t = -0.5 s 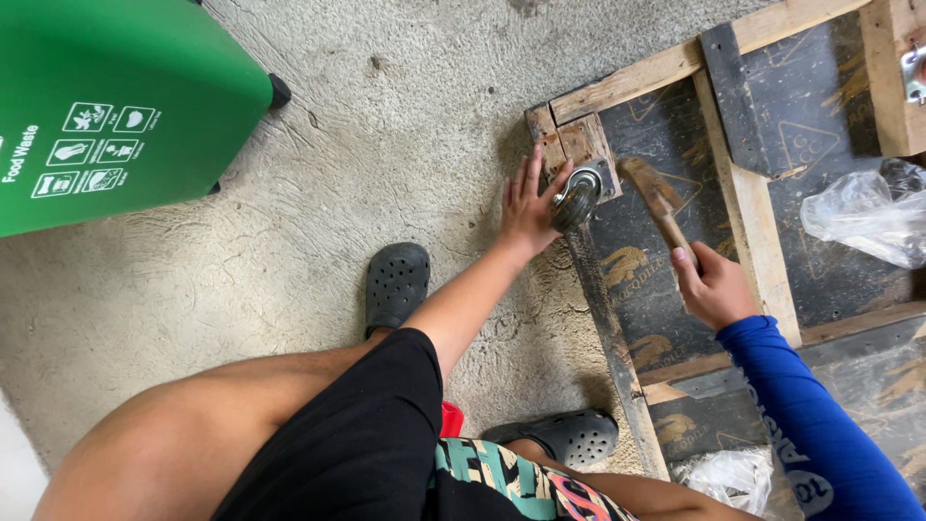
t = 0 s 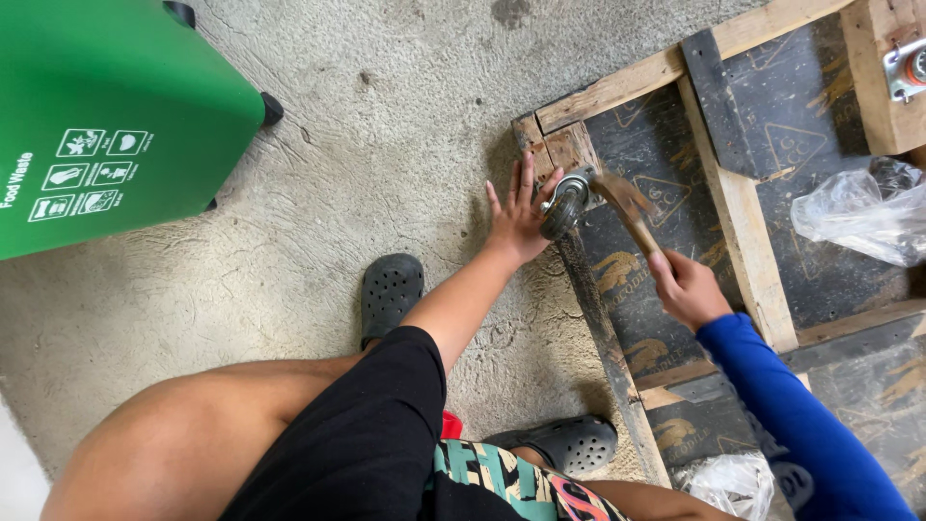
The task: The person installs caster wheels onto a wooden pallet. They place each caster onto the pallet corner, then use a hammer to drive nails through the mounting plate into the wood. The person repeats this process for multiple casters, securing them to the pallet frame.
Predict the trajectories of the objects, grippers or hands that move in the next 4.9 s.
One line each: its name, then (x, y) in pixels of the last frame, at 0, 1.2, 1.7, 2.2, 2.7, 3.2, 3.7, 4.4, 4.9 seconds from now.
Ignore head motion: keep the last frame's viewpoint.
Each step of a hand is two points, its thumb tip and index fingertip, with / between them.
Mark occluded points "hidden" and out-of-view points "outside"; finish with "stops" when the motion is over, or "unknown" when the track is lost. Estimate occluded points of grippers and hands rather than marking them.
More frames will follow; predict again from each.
claw hammer with wooden handle: (647, 242) (639, 242) (709, 261) (693, 253) (671, 238) (699, 240) (726, 179) (730, 191) (718, 184)
black swivel caster wheel with metal plate: (569, 203) (564, 204) (564, 207) (550, 188) (486, 140) (509, 137) (424, 242) stops
left hand: (566, 224)/(561, 168) (561, 219)/(559, 169) (575, 227)/(569, 183) (564, 207)/(544, 170) (509, 152)/(475, 129) (519, 166)/(510, 115) (426, 276)/(435, 215) (426, 275)/(426, 218) (426, 275)/(424, 216)
right hand: (653, 256)/(654, 274) (646, 254)/(642, 281) (715, 260)/(702, 297) (681, 258)/(690, 277) (640, 254)/(673, 242) (683, 257)/(714, 239) (701, 206)/(734, 167) (706, 221)/(740, 179) (694, 213)/(732, 186)

